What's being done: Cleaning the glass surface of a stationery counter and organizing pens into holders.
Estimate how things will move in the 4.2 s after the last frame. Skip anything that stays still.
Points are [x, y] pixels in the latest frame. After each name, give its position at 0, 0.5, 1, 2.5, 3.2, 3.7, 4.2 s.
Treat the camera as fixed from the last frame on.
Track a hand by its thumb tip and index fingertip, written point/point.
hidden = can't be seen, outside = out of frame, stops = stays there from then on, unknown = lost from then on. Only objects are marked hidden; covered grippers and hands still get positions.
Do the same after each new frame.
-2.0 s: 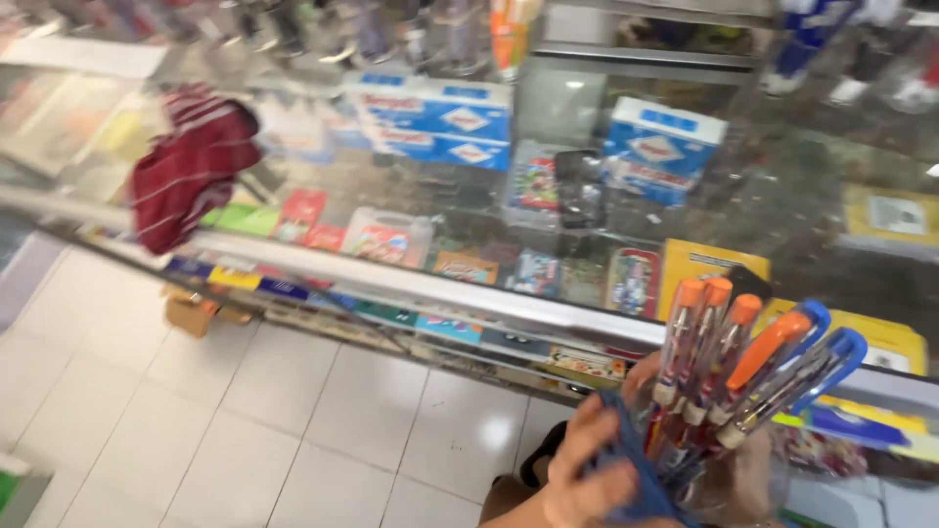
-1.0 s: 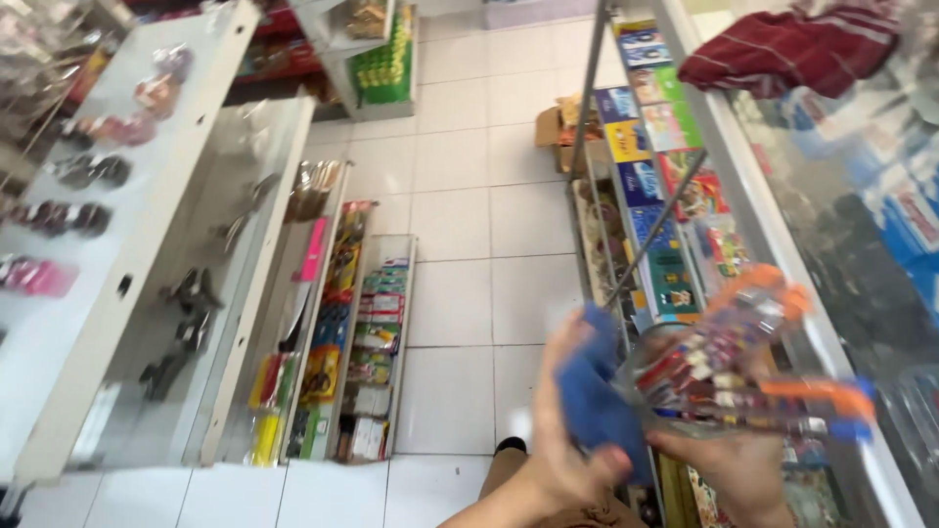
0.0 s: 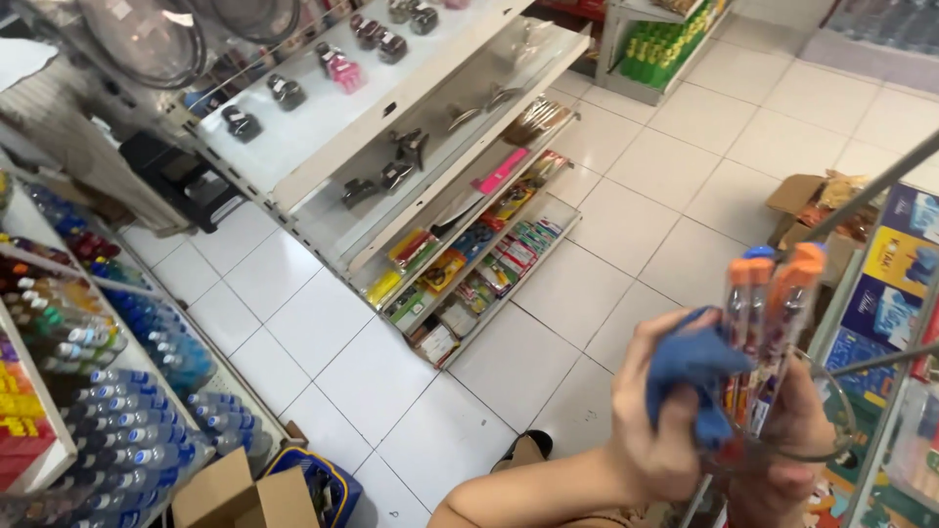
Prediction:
glass of orange and blue capped pens: [766, 374] [762, 343] [769, 337] [811, 302] [891, 493] outside outside
blue cloth: [693, 374] [692, 373] [684, 318] [719, 273] [810, 327] outside outside
left hand: [703, 404]/[703, 336] [697, 384]/[702, 333] [678, 319]/[711, 294] [719, 265]/[750, 289] [824, 313]/[831, 334] outside outside
right hand: [776, 453]/[764, 345] [823, 441]/[811, 353] [841, 413]/[761, 318] [704, 288]/[797, 268] [783, 396]/[872, 453] outside outside

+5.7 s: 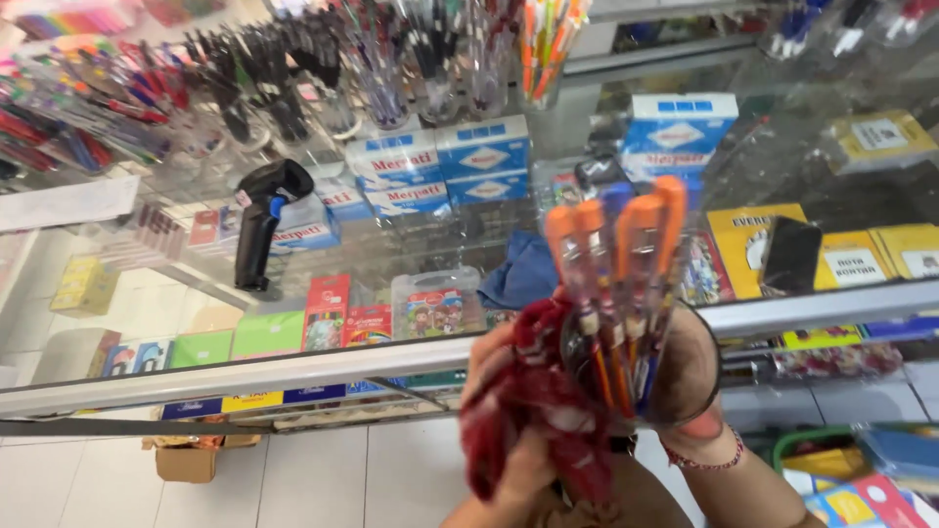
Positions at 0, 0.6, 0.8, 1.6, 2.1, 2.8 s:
glass of orange and blue capped pens: [628, 330] [620, 390] [598, 341] [674, 334] [717, 169] [605, 61]
red striped cloth: [531, 403] [529, 416] [529, 418] [562, 367] [353, 245] [343, 243]
right hand: [670, 358]/[622, 311] [672, 311]/[586, 310] [711, 415]/[656, 322] [613, 365]/[674, 269] [717, 202]/[687, 185] [587, 107]/[607, 56]

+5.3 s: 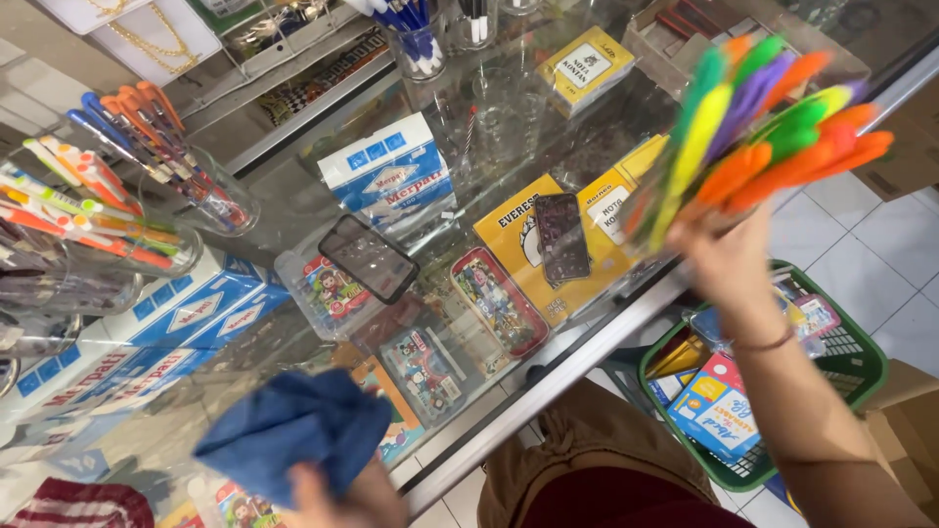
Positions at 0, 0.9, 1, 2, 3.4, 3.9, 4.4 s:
blue cloth: [293, 433] [530, 466] [517, 454] [417, 518] outside outside outside
glass of bright multicoloured pens: [726, 154] [497, 312] [518, 315] [479, 347] [431, 360] [363, 419] [404, 427]
left hand: [338, 485]/[281, 443] [537, 476]/[522, 458] [548, 479]/[536, 468] [445, 520]/[380, 468] [348, 507]/[358, 472] [334, 475]/[312, 432] [372, 498]/[314, 445]
right hand: [667, 223]/[701, 173] [536, 447]/[505, 267] [564, 452]/[522, 241] [506, 454]/[455, 376] [455, 450]/[442, 341] [460, 506]/[421, 348] [449, 451]/[440, 386]

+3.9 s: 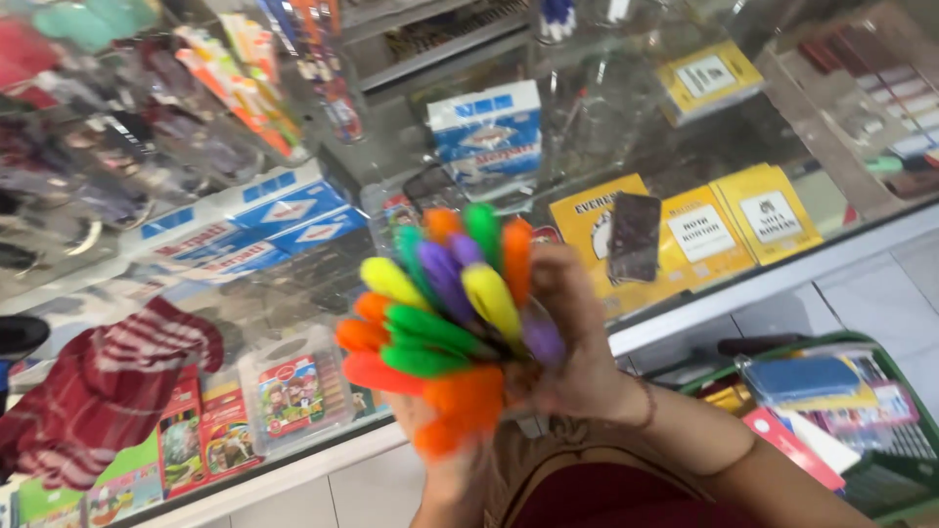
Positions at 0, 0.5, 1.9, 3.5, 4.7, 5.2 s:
blue cloth: [409, 397] [403, 385] [352, 352] hidden hidden hidden
red striped cloth: [103, 393] [103, 393] [103, 393] [399, 370] hidden [394, 416]
glass of bright multicoloured pens: [462, 315] [474, 350] [501, 336] [498, 345] [426, 338] [425, 331]
left hand: [422, 358]/[408, 318] [464, 375]/[417, 323] [379, 365]/[365, 359] [517, 363]/[470, 286] unknown
right hand: [537, 411]/[523, 274] [514, 381]/[511, 328] [492, 417]/[490, 354] [491, 439]/[450, 343] [504, 426]/[458, 271] [476, 379]/[443, 288]

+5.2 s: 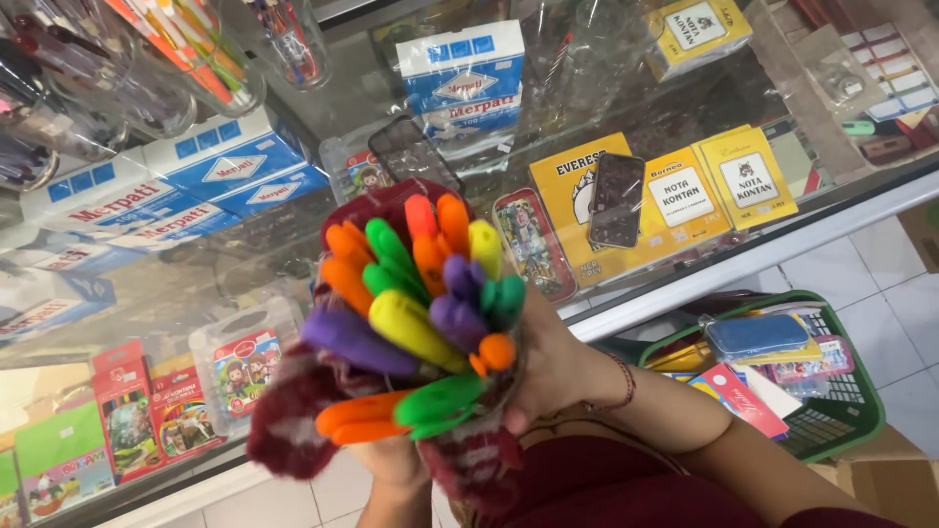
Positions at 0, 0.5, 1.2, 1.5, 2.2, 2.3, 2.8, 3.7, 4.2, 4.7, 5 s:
red striped cloth: [374, 396] [336, 362] [429, 377] [437, 324] [158, 462] [53, 476] [107, 419] [140, 389] stops
glass of bright multicoloured pens: [425, 323] [410, 319] [481, 314] [529, 342] [573, 274] [566, 198] outside outside outside outside outside
left hand: outside/[353, 512] outside/[370, 502] [412, 366]/[418, 329] [477, 355]/[439, 331] [230, 492]/[147, 482] [168, 476]/[77, 490] [232, 436]/[104, 418] [231, 427]/[132, 397] [231, 422]/[141, 396] [349, 407]/[335, 383] [564, 162]/[586, 111]
right hand: [494, 384]/[443, 268] [462, 433]/[463, 268] [505, 377]/[492, 328] [569, 423]/[522, 328] [573, 307]/[570, 244] [545, 239]/[551, 205] [432, 52]/[459, 1] [380, 6]/outside [387, 27]/outside [593, 156]/[603, 79] [763, 22]/outside

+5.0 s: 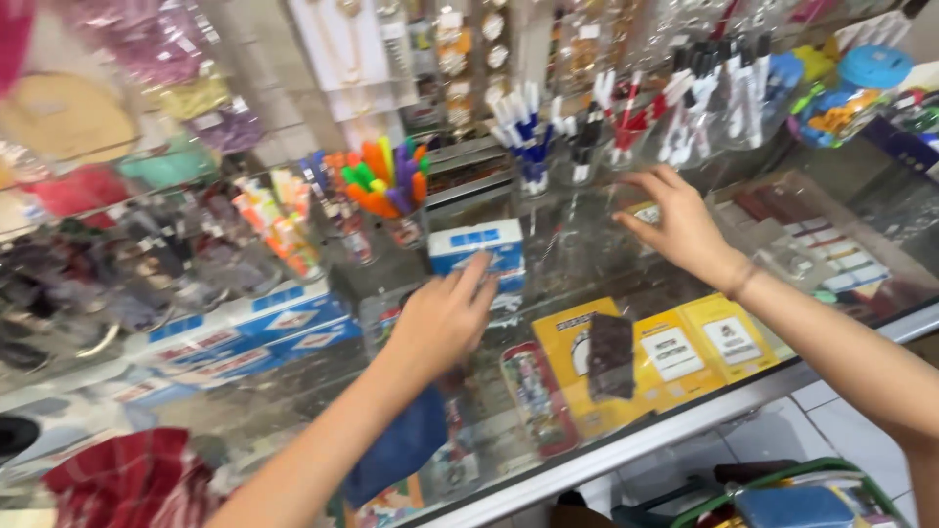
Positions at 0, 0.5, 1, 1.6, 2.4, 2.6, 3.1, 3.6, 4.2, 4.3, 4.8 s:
glass of blue markers: [530, 151] [509, 146] [507, 155] [544, 216] [619, 247] [621, 249] [613, 242] [583, 252] [312, 320] [264, 339] [169, 388]
glass of black markers: [584, 147] [584, 147] [575, 156] [620, 216] [720, 248] [724, 242] [715, 262] [674, 277] [415, 316] [371, 328] [279, 360]
glass of red markers: [628, 129] [626, 117] [616, 123] [680, 179] [799, 232] [796, 229] [781, 233] [739, 237] [503, 244] [449, 256] [345, 304]
left hand: [481, 314]/[489, 280] [536, 179]/[540, 166] [543, 179]/[545, 169] [577, 241]/[581, 229] [676, 288]/[708, 258] [685, 283]/[714, 241] [673, 283]/[673, 270] [637, 302]/[636, 296] [371, 375]/[374, 360] [319, 389]/[323, 372] [223, 421]/[229, 401]
right hand: [615, 222]/[619, 181] [627, 151]/[626, 113] [620, 147]/[612, 136] [668, 220]/[668, 204] [757, 279]/[749, 251] [759, 269]/[767, 238] [763, 280]/[761, 251] [728, 285]/[719, 255] [496, 317]/[478, 299] [437, 327]/[416, 311] [317, 368]/[295, 360]

